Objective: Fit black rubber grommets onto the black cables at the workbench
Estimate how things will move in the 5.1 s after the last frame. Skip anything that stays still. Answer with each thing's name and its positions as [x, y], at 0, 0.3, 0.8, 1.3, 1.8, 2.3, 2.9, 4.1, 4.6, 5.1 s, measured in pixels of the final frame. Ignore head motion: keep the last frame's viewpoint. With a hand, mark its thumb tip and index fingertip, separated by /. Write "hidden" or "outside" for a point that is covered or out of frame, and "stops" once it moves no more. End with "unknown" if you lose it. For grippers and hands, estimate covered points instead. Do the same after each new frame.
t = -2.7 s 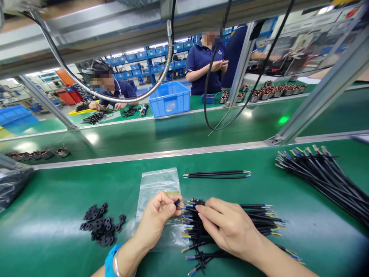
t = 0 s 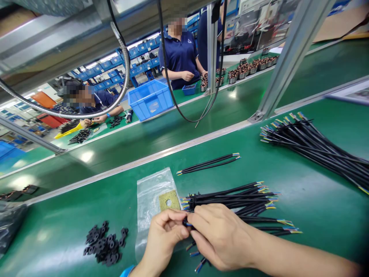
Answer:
black cable with coloured wire ends: [243, 229] [242, 228] [239, 228] [235, 224] [229, 220] [225, 202] hidden hidden hidden hidden
black cable with coloured wire ends: [210, 166] [210, 166] [210, 166] [210, 166] [210, 166] [210, 166] [210, 166] [216, 172] [218, 177] [219, 183]
left hand: [187, 229]/[183, 217] [189, 231]/[181, 220] [191, 231]/[188, 220] [192, 229]/[191, 219] [185, 227]/[188, 221] [162, 207]/[162, 203] [122, 227]/[127, 217] [118, 255]/[119, 254] [126, 245]/[130, 237] [109, 238]/[117, 228]
right hand: [197, 228]/[194, 228] [199, 221]/[196, 227] [195, 225]/[196, 234] [194, 225]/[196, 232] [198, 222]/[195, 229] [205, 206]/[202, 209] [206, 207]/[208, 209] [206, 175]/[204, 174] unknown

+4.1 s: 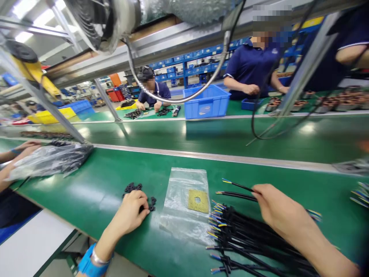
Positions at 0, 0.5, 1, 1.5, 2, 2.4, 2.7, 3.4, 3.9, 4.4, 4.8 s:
black rubber grommet: hidden hidden [148, 200] [191, 194] [247, 198] [244, 199] [225, 184] [204, 192] [208, 194] [215, 197] [216, 200]
black cable with coloured wire ends: [270, 198] [272, 203] [275, 209] [279, 217] [296, 213] [301, 212] [287, 218] [272, 218] [275, 215] [282, 233] [283, 243]
left hand: [147, 210]/[148, 209] [155, 207]/[159, 203] [150, 193]/[153, 190] [186, 195]/[186, 195] [216, 195]/[220, 197] [235, 198]/[240, 200] [214, 185]/[217, 183] [198, 194]/[202, 195] [207, 204]/[206, 210] [210, 195]/[202, 202] [212, 204]/[205, 205]

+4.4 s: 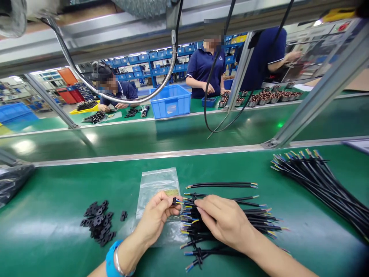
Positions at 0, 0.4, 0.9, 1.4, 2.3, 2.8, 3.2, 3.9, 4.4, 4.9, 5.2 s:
black rubber grommet: [175, 201] [176, 204] [187, 216] [200, 230] [190, 213] hidden hidden hidden hidden hidden hidden
black cable with coloured wire ends: [232, 214] [233, 223] [239, 235] [235, 242] [235, 224] hidden hidden hidden hidden hidden hidden
black rubber grommet: hidden hidden hidden hidden [121, 217] [121, 217] [119, 215] [151, 207] [179, 199] [177, 202] [182, 206]
black cable with coloured wire ends: [222, 186] [222, 186] [222, 186] [222, 186] [222, 186] [220, 187] [225, 188] [232, 194] [232, 208] [237, 219] [242, 222]
left hand: [175, 197]/[170, 205] [178, 205]/[172, 208] unknown
right hand: [203, 208]/[196, 207] [204, 212]/[196, 210] [197, 222]/[201, 224] [197, 233]/[198, 238] [206, 210]/[200, 213] [208, 185]/[204, 187] [205, 186]/[206, 189] [218, 192]/[213, 192] [206, 206]/[200, 206] [204, 209]/[199, 209] [205, 213]/[198, 213]

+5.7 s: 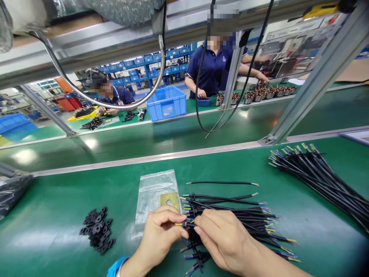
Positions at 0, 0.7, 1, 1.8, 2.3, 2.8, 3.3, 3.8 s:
black cable with coloured wire ends: [239, 237] [235, 227] [222, 200] hidden hidden hidden hidden hidden
black rubber grommet: hidden hidden hidden hidden [105, 227] [163, 206] [169, 204] [175, 202]
black cable with coloured wire ends: [223, 182] [223, 182] [223, 182] [226, 184] [226, 189] [227, 192] [236, 215] [235, 222]
left hand: [190, 232]/[187, 221] [189, 225]/[190, 214] [169, 203]/[171, 201] [112, 194]/[113, 191] [109, 225]/[111, 223] [160, 204]/[164, 203] [175, 206]/[177, 194] [176, 203]/[170, 196]
right hand: [200, 228]/[199, 235] [204, 216]/[203, 223] [207, 198]/[201, 198] [204, 185]/[201, 184] [208, 187]/[211, 191] [209, 189]/[204, 186] [206, 201]/[202, 199] [201, 209]/[196, 208]

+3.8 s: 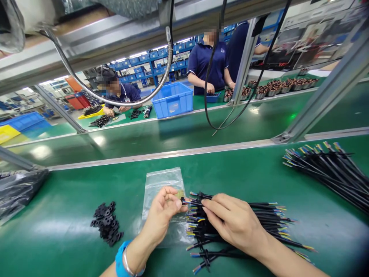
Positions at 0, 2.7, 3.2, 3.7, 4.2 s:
bundle of black cables with grommets: [236, 225] [261, 214] [287, 207] [259, 222] [353, 183]
right hand: [209, 208]/[203, 207] [253, 222]/[243, 202] [274, 215]/[273, 202] [257, 216]/[254, 204] [343, 164]/[349, 158]

